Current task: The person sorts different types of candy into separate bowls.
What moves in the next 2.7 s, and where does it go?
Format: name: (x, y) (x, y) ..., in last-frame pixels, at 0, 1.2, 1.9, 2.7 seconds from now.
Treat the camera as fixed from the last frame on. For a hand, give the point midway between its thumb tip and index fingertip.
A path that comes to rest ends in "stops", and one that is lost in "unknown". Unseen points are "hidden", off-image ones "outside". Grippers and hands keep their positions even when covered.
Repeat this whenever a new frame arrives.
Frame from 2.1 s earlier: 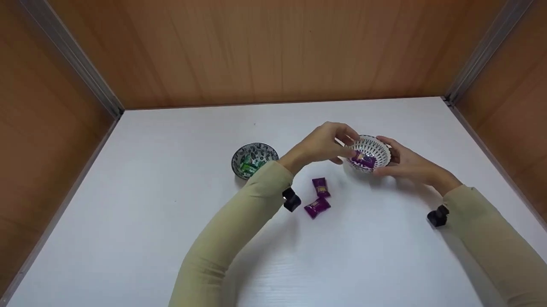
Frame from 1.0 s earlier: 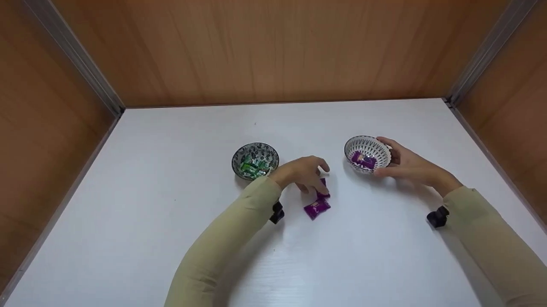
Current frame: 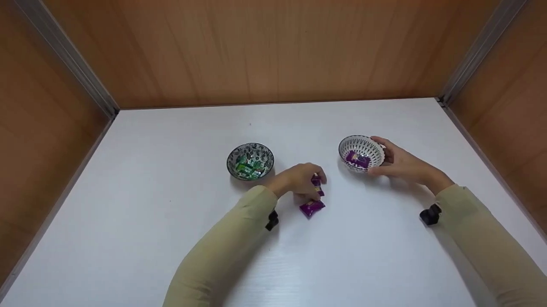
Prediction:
purple wrapped candy: (317, 184) (317, 182) (319, 178) (344, 160)
left hand: (318, 192) (317, 189) (322, 184) (343, 160)

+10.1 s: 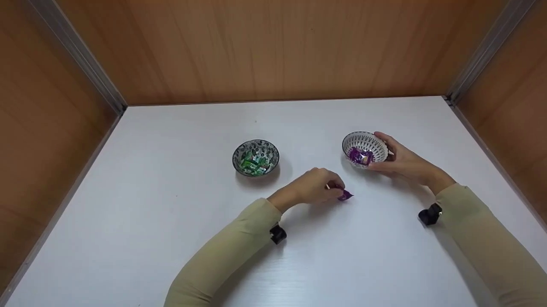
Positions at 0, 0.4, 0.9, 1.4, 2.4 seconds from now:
purple wrapped candy: (344, 194) (353, 184) (364, 158) (355, 151) (349, 151)
left hand: (339, 193) (350, 182) (355, 155) (345, 146) (344, 143)

